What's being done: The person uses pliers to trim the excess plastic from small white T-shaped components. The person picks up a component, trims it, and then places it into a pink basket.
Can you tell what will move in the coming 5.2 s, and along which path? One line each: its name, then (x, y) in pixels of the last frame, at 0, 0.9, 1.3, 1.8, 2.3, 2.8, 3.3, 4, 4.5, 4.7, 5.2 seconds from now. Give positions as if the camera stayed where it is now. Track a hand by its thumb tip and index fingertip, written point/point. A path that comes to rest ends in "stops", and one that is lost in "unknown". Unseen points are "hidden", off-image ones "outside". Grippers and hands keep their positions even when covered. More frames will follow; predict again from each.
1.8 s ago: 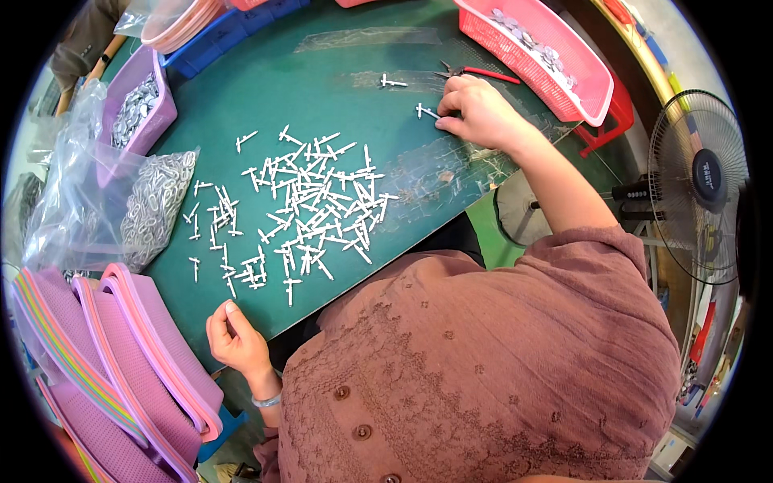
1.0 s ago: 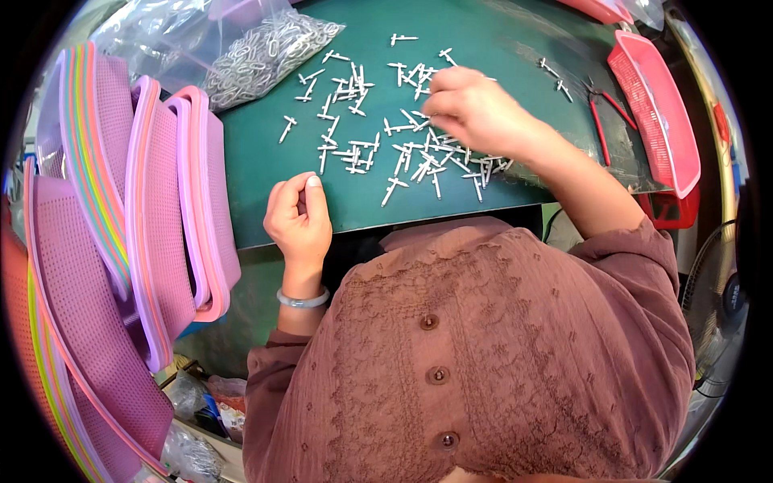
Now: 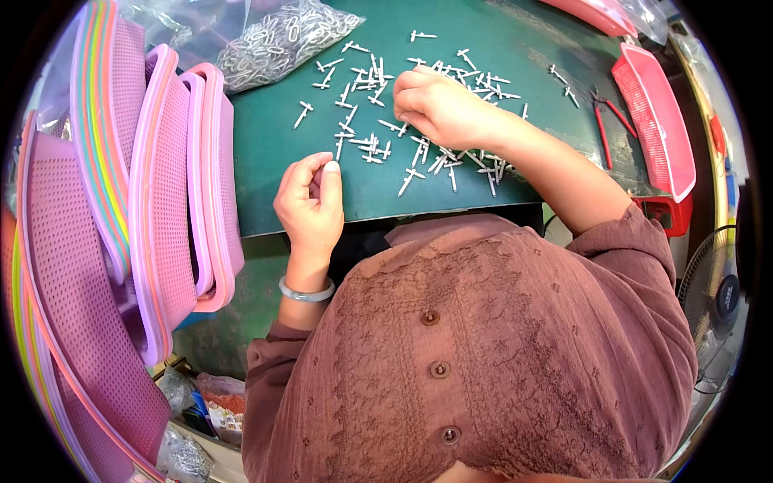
red-handled pliers: (605, 115) (605, 115) (605, 115) (605, 115) (605, 115) (605, 115) (605, 115) (592, 109) (546, 88) (455, 91) (413, 80)
white T-shaped component: hidden hidden hidden hidden (380, 96) (378, 100) (423, 98) (431, 96) (386, 97) (364, 101) (324, 110)
white T-shaped component: (394, 127) (377, 102) (377, 102) (377, 102) (377, 102) hidden hidden hidden hidden hidden hidden
right hand: (407, 116)/(403, 114) (417, 104)/(414, 99) (426, 120)/(425, 116) (424, 113)/(411, 110) (398, 97)/(388, 92) (389, 100)/(387, 96) (429, 99)/(421, 94) (597, 140)/(609, 119) (549, 114)/(563, 106) (484, 119)/(501, 101) (447, 108)/(462, 87)

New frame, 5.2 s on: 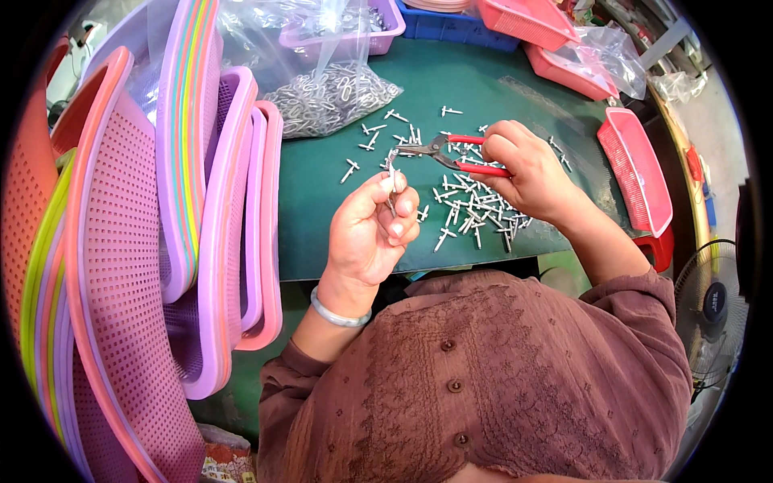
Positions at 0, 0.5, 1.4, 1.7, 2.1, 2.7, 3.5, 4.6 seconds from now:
red-handled pliers: (455, 152) (459, 152) (460, 152) (459, 152) (446, 145) (444, 143) (444, 141) (461, 145)
left hand: (382, 178)/(398, 187) (387, 179)/(401, 188) (395, 180)/(406, 190) (396, 183)/(407, 190) (396, 177)/(402, 184) (391, 179)/(397, 186) (392, 175)/(403, 178) (403, 171)/(410, 173)
right hand: (482, 178)/(496, 161) (489, 174)/(500, 160) (487, 176)/(503, 164) (488, 173)/(502, 162) (480, 156)/(493, 153) (481, 162)/(491, 146) (467, 144)/(493, 143) (485, 165)/(501, 158)

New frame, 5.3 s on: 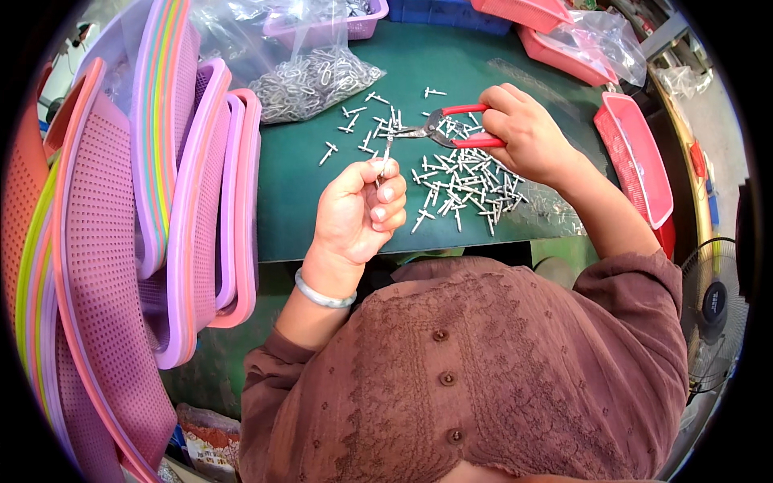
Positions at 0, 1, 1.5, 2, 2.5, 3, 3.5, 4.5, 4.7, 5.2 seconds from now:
red-handled pliers: (447, 127) (450, 129) (443, 125) (443, 123) (446, 123) (444, 114) (453, 96) (468, 135) (464, 140) (450, 159)
white T-shaped component: (386, 151) (393, 152) (387, 145) (390, 147) (392, 144) (390, 136) (382, 140) (414, 141) (413, 142) (399, 144)
left hand: (376, 162)/(385, 174) (383, 160)/(392, 170) (380, 155)/(391, 161) (381, 159)/(392, 163) (382, 157)/(393, 161) (383, 149)/(396, 150) (377, 144)/(383, 149) (415, 148)/(426, 150) (417, 152)/(425, 152) (409, 152)/(410, 153)
right hand: (482, 147)/(495, 131) (474, 136)/(497, 133) (466, 131)/(488, 130) (472, 134)/(490, 125) (471, 126)/(496, 125) (468, 116)/(490, 116) (477, 118)/(491, 112) (492, 161)/(504, 156) (487, 165)/(500, 161) (464, 185)/(479, 193)

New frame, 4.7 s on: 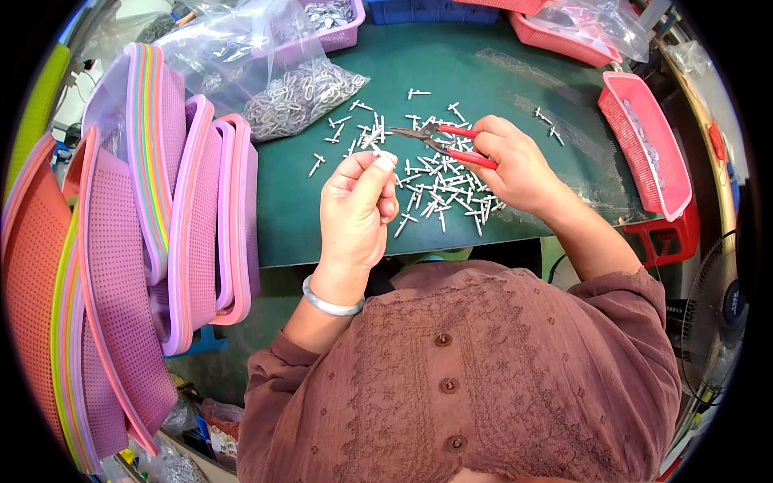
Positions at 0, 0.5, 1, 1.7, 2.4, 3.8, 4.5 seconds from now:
red-handled pliers: (441, 140) (427, 162) (419, 164) (413, 174) (410, 180) stops
white T-shaped component: (378, 151) (366, 154) (355, 155) (351, 170) (346, 177) stops
left hand: (383, 160)/(392, 159) (375, 161)/(378, 161) (365, 167)/(367, 166) (357, 179)/(354, 166) (350, 184)/(351, 173) (352, 183)/(353, 177) (357, 185)/(355, 181)
right hand: (467, 163)/(482, 159) (440, 187)/(461, 194) (432, 192)/(453, 199) (430, 198)/(452, 198) (423, 203)/(447, 206) (431, 205)/(443, 200) (444, 200)/(451, 191)

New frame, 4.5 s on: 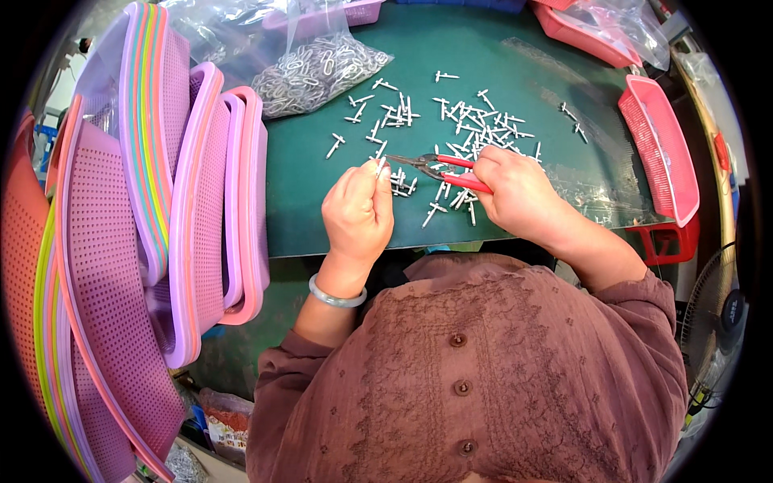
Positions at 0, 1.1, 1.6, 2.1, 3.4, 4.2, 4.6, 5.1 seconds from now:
red-handled pliers: (442, 169) (434, 166) (436, 169) (436, 167) (429, 168) (428, 170) (427, 167) (462, 131)
white T-shaped component: (379, 163) (368, 160) (369, 162) (373, 162) (359, 165) (363, 166) (364, 164) (352, 160)
left hand: (386, 169)/(383, 165) (373, 165)/(380, 157) (374, 166)/(377, 155) (376, 164)/(375, 156) (365, 169)/(364, 159) (366, 168)/(366, 163) (369, 167)/(367, 163) (362, 164)/(375, 163)
right hand: (474, 190)/(482, 181) (452, 193)/(477, 194) (453, 192)/(477, 194) (468, 188)/(476, 181) (446, 193)/(472, 193) (449, 192)/(469, 191) (463, 187)/(470, 180) (474, 157)/(493, 159)

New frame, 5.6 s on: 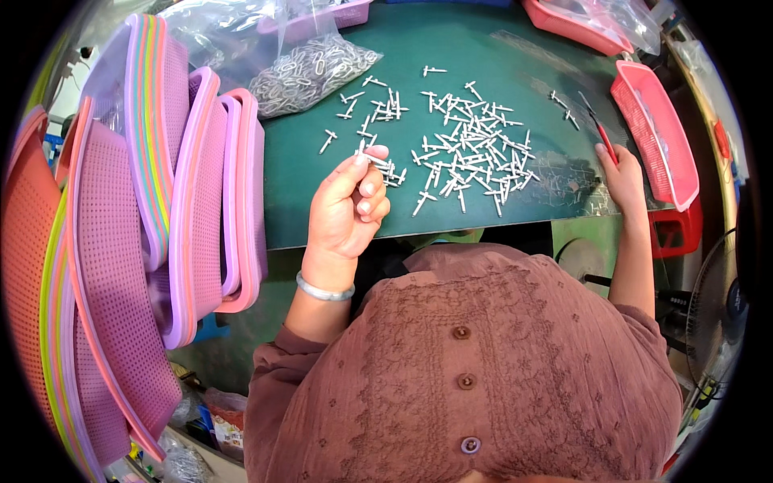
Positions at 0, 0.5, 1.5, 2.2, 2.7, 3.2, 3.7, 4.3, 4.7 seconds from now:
white T-shaped component: (361, 150) (399, 188) (403, 203) stops
white T-shaped component: hidden hidden (418, 159) (402, 165) (390, 170) (390, 170) (415, 142) stops
left hand: (359, 156)/(381, 151) (402, 199)/(409, 204) (387, 204)/(377, 221) (374, 200)/(372, 207) (386, 184)/(397, 189) (387, 186)/(398, 191) (357, 195)/(368, 193) (352, 205)/(364, 203) (355, 208)/(366, 204)
right hand: (597, 145)/(609, 162) (603, 164)/(617, 154) (434, 188)/(429, 182) (410, 156)/(415, 157) (403, 153)/(400, 164) (405, 167)/(403, 171) (421, 132)/(418, 128) (402, 155)/(398, 151) (433, 162)/(429, 157)

